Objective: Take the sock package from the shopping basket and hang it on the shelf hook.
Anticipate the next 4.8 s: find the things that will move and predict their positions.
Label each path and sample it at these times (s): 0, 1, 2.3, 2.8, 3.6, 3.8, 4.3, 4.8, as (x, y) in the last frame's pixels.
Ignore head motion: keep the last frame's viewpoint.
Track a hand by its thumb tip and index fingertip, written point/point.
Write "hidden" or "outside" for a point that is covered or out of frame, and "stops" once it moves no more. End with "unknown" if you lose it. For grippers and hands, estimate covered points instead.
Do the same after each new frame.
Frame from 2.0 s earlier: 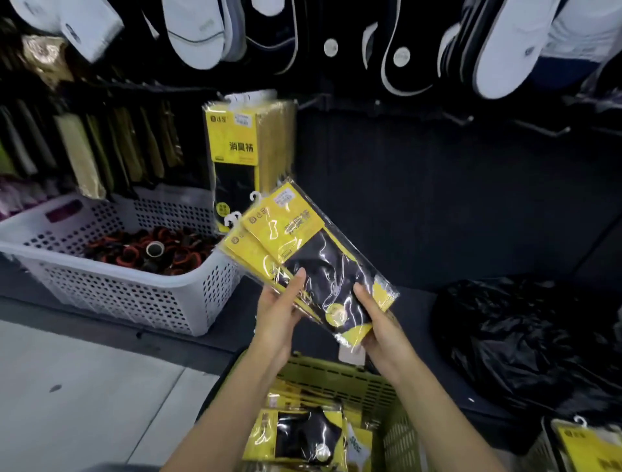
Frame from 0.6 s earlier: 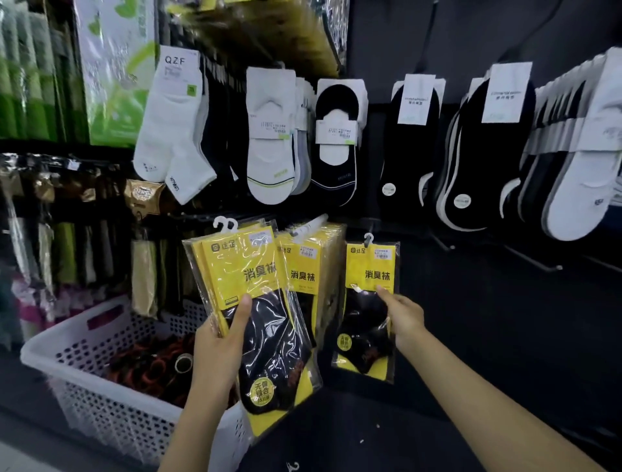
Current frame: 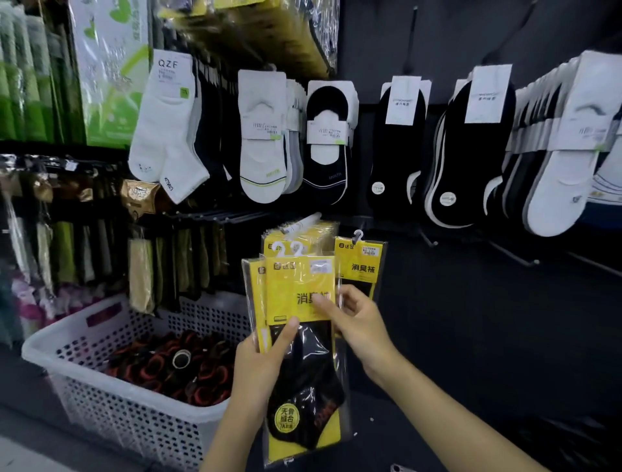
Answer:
black sock package: (304, 355) (354, 309) (339, 277) hidden hidden hidden hidden hidden
white sock package: hidden (259, 321) (374, 327) (354, 303) (370, 275) hidden hidden hidden
grey sock package: hidden hidden (260, 322) (262, 322) (321, 344) (358, 332) (357, 331) (356, 298)
left hand: (301, 323)/(298, 341) (237, 286)/(221, 323) (242, 288)/(230, 325) (241, 288)/(229, 326) (310, 307)/(321, 333) (321, 313)/(334, 301) (320, 313)/(333, 305) (338, 302)/(326, 296)
right hand: (315, 296)/(318, 298) (366, 271)/(364, 273) (388, 267)/(384, 261) (365, 260)/(367, 271) (337, 294)/(330, 292) (375, 289)/(370, 283) (365, 283)/(363, 288) (374, 293)/(372, 296)

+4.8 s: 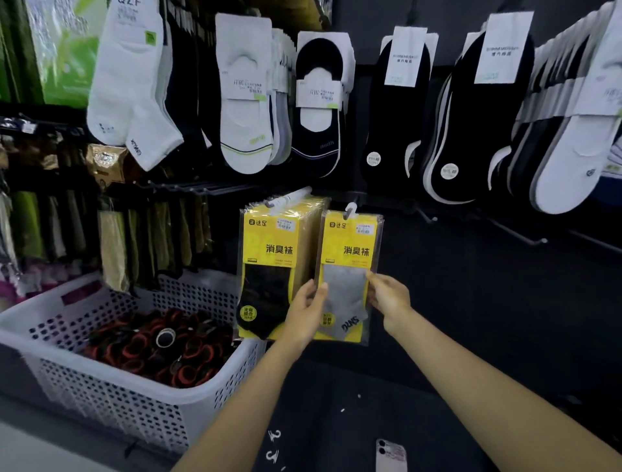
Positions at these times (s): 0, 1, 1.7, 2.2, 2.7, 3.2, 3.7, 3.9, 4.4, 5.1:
grey sock package: (347, 277) (337, 300) (337, 300) (337, 300) (337, 300) (337, 300) hidden hidden hidden hidden
black sock package with red logo: hidden outside outside outside (367, 383) (342, 348) (346, 299) (344, 285) (347, 266) (347, 266)
plain black sock package: hidden hidden hidden hidden hidden (284, 330) (251, 301) (252, 304) (278, 312) (354, 324)
white sock package with green logo: hidden hidden hidden hidden (302, 324) (267, 272) (202, 253) (202, 253) (233, 258) (261, 309)
left hand: (326, 281)/(315, 275) outside outside outside (350, 358)/(338, 345) (281, 297)/(280, 323) (221, 270)/(212, 309) (222, 269)/(207, 310) (253, 278)/(243, 312) (243, 274)/(221, 318)
right hand: (366, 272)/(363, 276) outside outside outside (378, 354)/(381, 353) (357, 312)/(351, 309) (361, 268)/(356, 267) (357, 265)/(354, 276) (351, 277)/(344, 277) (377, 267)/(366, 268)

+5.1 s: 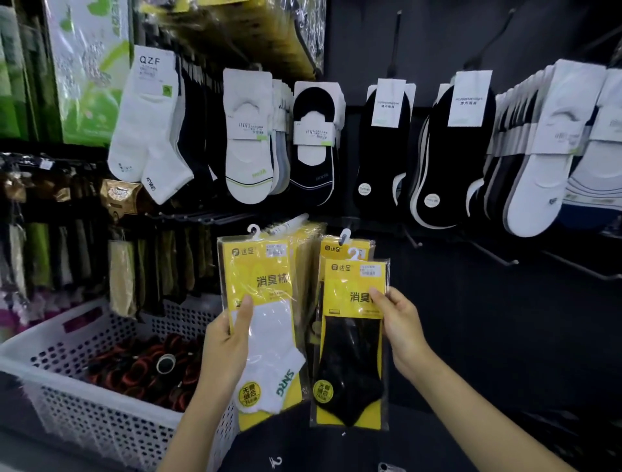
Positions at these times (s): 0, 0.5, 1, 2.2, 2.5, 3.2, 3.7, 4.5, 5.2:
plain black sock package: (352, 343) (341, 312) (339, 295) hidden hidden hidden hidden hidden hidden
white sock package with green logo: (264, 331) (251, 328) (269, 333) (339, 306) (335, 301) stops
black sock package with red logo: outside outside outside outside outside outside outside outside (352, 393)
left hand: (251, 298)/(231, 339) (231, 292)/(215, 334) (250, 297)/(243, 343) (323, 307)/(313, 291) (318, 336)/(309, 324) outside outside outside (327, 350)/(312, 343)
right hand: (371, 289)/(361, 289) (356, 269)/(351, 272) (356, 296)/(356, 298) (351, 292)/(351, 299) (363, 343)/(364, 342) outside outside outside (355, 331)/(351, 329)

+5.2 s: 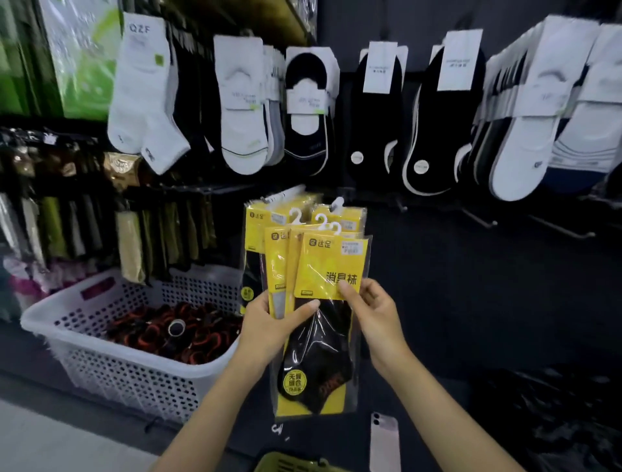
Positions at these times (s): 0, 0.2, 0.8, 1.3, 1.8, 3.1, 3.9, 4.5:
black sock package with red logo: (324, 323) (304, 308) (314, 269) (318, 230) (318, 230) hidden hidden hidden
white sock package with red logo: hidden (288, 250) (244, 282) (258, 284) (288, 305) (334, 260) hidden hidden
grey sock package: (275, 268) (267, 257) (191, 238) (205, 241) (246, 252) (273, 307) (343, 294) (337, 270)
left hand: (315, 303)/(303, 298) (285, 271)/(270, 299) (209, 249)/(198, 284) (221, 249)/(215, 283) (265, 264)/(250, 297) (248, 263)/(235, 297) (304, 282)/(310, 267) (315, 278)/(306, 268)
right hand: (340, 285)/(338, 285) (335, 274)/(328, 271) (341, 243)/(336, 241) (358, 256)/(364, 264) (304, 250)/(300, 253) (357, 266)/(361, 270) (352, 247)/(348, 251) (350, 264)/(350, 273)

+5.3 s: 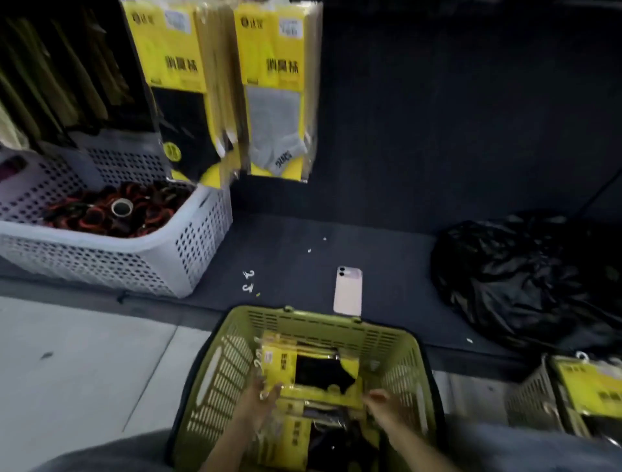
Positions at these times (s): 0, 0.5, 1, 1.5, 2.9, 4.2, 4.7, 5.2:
black sock package with red logo: (323, 443) (321, 442) (306, 421) (305, 281) (266, 118) outside hidden hidden
grey sock package: hidden hidden hidden hidden (103, 79) (287, 136) (275, 111) (263, 33)
dark sock package with yellow logo: hidden hidden hidden hidden (91, 67) (205, 174) (206, 174) (251, 189)
left hand: (276, 387)/(273, 385) (278, 423)/(281, 420) (280, 403)/(274, 409) (270, 285)/(276, 286) (50, 26)/(55, 93) (87, 64)/(97, 129) (83, 59)/(88, 123) (157, 85)/(165, 139)
right hand: (361, 394)/(362, 400) (352, 445)/(367, 444) (318, 405)/(345, 401) (341, 280)/(341, 278) (287, 58)/(280, 60) (303, 40)/(294, 59) (289, 40)/(300, 64) (259, 70)/(242, 82)

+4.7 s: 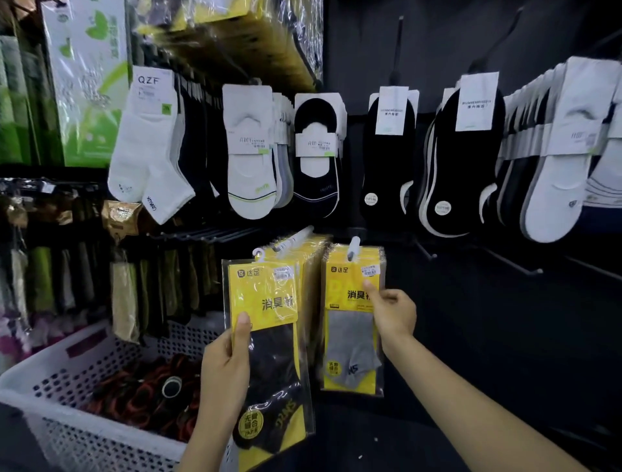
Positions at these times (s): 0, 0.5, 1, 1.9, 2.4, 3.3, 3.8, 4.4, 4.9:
grey sock package: (353, 326) (358, 286) (358, 286) hidden hidden hidden hidden hidden hidden
dark sock package with yellow logo: (269, 362) (308, 379) (357, 354) (348, 306) (341, 309) stops
bunch of black sock packages: hidden hidden hidden hidden hidden outside outside (375, 462) (357, 411)
left hand: (247, 316)/(234, 359) (288, 329)/(284, 369) (332, 341)/(325, 315) (345, 280)/(331, 275) (358, 442)/(339, 424) outside outside outside/(373, 466) (355, 406)/(337, 383)
right hand: (367, 278)/(374, 293) (354, 310)/(339, 316) (384, 296)/(377, 295) (366, 275)/(369, 283) (406, 440)/(401, 427) outside outside (439, 468)/(420, 463) (380, 366)/(376, 348)

